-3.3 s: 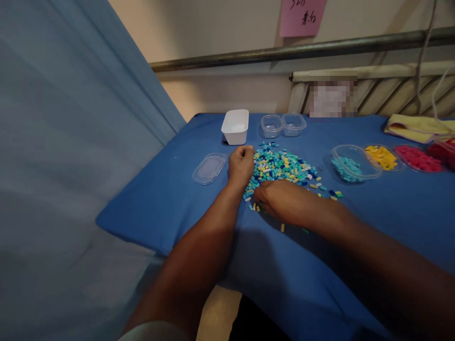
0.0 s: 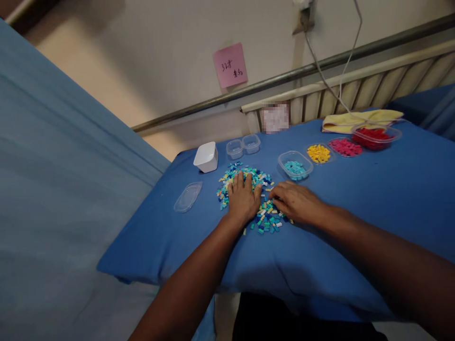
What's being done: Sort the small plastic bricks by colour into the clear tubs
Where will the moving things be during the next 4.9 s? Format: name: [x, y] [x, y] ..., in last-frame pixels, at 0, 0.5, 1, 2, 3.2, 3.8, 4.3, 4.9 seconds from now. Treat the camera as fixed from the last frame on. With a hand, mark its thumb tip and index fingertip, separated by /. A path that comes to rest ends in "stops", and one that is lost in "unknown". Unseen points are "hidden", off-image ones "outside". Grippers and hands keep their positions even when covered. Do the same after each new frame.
left hand: [259, 185]/[250, 175] [272, 176]/[259, 167] [267, 180]/[257, 168] [254, 217]/[257, 195] [243, 197]/[252, 191] [242, 203]/[253, 193] [243, 209]/[253, 204] [246, 204]/[247, 206]
right hand: [274, 201]/[271, 202] [286, 179]/[283, 178] [291, 176]/[287, 171] [268, 226]/[258, 202] [272, 188]/[270, 177] [281, 187]/[273, 180] [280, 200]/[273, 201] [271, 190]/[265, 192]

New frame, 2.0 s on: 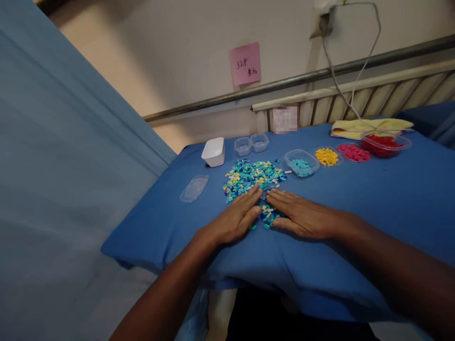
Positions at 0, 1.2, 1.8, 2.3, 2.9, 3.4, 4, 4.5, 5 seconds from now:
left hand: [261, 210]/[264, 191] [250, 192]/[259, 186] [248, 197]/[259, 189] [249, 203]/[259, 199] [252, 199]/[253, 200] [252, 193]/[256, 188] [250, 191]/[254, 186] [250, 188]/[254, 186] [253, 185]/[253, 184]
right hand: [274, 221]/[264, 198] [279, 185]/[276, 175] [288, 184]/[280, 178] [286, 197]/[279, 198] [277, 188]/[271, 189] [275, 192]/[272, 192] [275, 187]/[275, 187] [292, 160]/[294, 158] [270, 181]/[263, 177]

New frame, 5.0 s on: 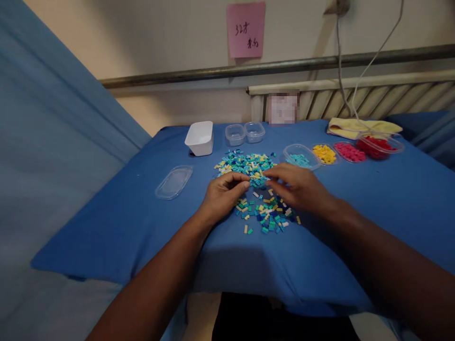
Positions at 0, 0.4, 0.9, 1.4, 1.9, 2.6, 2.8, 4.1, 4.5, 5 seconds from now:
left hand: [252, 183]/[250, 181] [244, 178]/[242, 172] [223, 203]/[220, 194] [216, 200]/[224, 198] [235, 186]/[233, 181] [251, 186]/[245, 181] [251, 186]/[245, 180] [259, 194]/[254, 185] [259, 197]/[256, 181] [224, 186]/[228, 184]
right hand: [272, 179]/[264, 174] [270, 180]/[263, 181] [297, 163]/[291, 162] [276, 183]/[271, 185] [278, 179]/[270, 175] [278, 183]/[275, 186] [290, 163]/[285, 163] [255, 199]/[249, 198] [258, 201]/[253, 205] [311, 153]/[304, 151]

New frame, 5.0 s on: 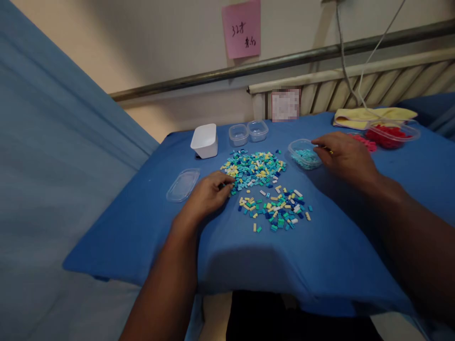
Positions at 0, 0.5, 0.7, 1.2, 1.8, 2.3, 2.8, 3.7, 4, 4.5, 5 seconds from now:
left hand: [230, 185]/[234, 183] [220, 191]/[229, 185] [224, 192]/[231, 188] [228, 194]/[235, 188] [230, 200]/[240, 191] [232, 194]/[236, 192] [248, 184]/[243, 180] [228, 197]/[235, 195] [241, 189]/[241, 189] [235, 189]/[247, 185] [231, 195]/[241, 197]
right hand: [317, 146]/[310, 144] [274, 191]/[271, 192] [272, 193]/[270, 197] [275, 184]/[276, 190] [275, 184]/[276, 191] [275, 185]/[276, 191] [262, 194]/[255, 187] [312, 151]/[306, 147] [280, 179]/[272, 177] [293, 162]/[289, 161] [273, 186]/[263, 181]

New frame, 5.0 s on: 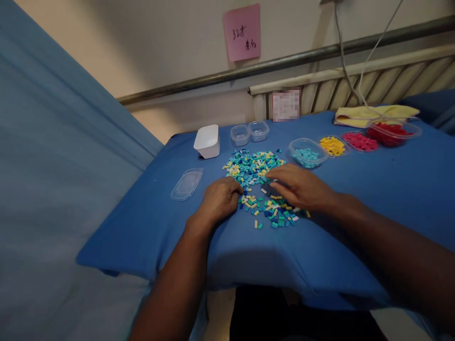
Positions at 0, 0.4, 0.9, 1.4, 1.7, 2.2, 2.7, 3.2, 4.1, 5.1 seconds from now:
handful of light blue bricks: hidden hidden hidden hidden hidden hidden [274, 179] [282, 168] [310, 154] hidden
left hand: [233, 193]/[243, 195] [241, 187]/[247, 184] [250, 191]/[251, 190] [249, 187]/[254, 188] [247, 185]/[252, 187] [262, 174]/[258, 172] [272, 180]/[276, 179] [260, 168]/[266, 164] [260, 184]/[259, 187] [265, 175]/[261, 175]
right hand: [273, 184]/[263, 179] [259, 198]/[245, 196] [285, 168]/[277, 166] [285, 167]/[278, 167] [283, 168]/[277, 169] [270, 180]/[265, 170] [272, 182]/[267, 174] [287, 172]/[285, 157] [331, 118]/[312, 134] [278, 182]/[266, 172]

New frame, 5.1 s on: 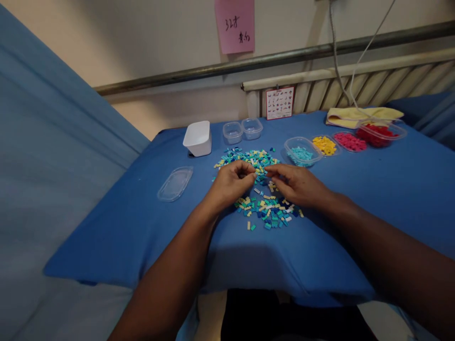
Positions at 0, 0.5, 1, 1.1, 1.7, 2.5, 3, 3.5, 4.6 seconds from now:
pinch of light blue bricks: hidden hidden hidden hidden hidden hidden hidden [261, 182] [297, 151]
left hand: [258, 176]/[254, 175] [252, 175]/[260, 171] [241, 179]/[253, 177] [241, 180]/[252, 179] [241, 182]/[254, 176] [237, 186]/[248, 181] [240, 188]/[247, 185] [260, 185]/[261, 181] [243, 177]/[248, 176]
right hand: [271, 183]/[260, 173] [293, 156]/[288, 153] [279, 177]/[261, 168] [279, 178]/[263, 168] [283, 176]/[271, 170] [280, 185]/[270, 185] [275, 179]/[268, 177] [260, 184]/[265, 178] [291, 154]/[296, 148]

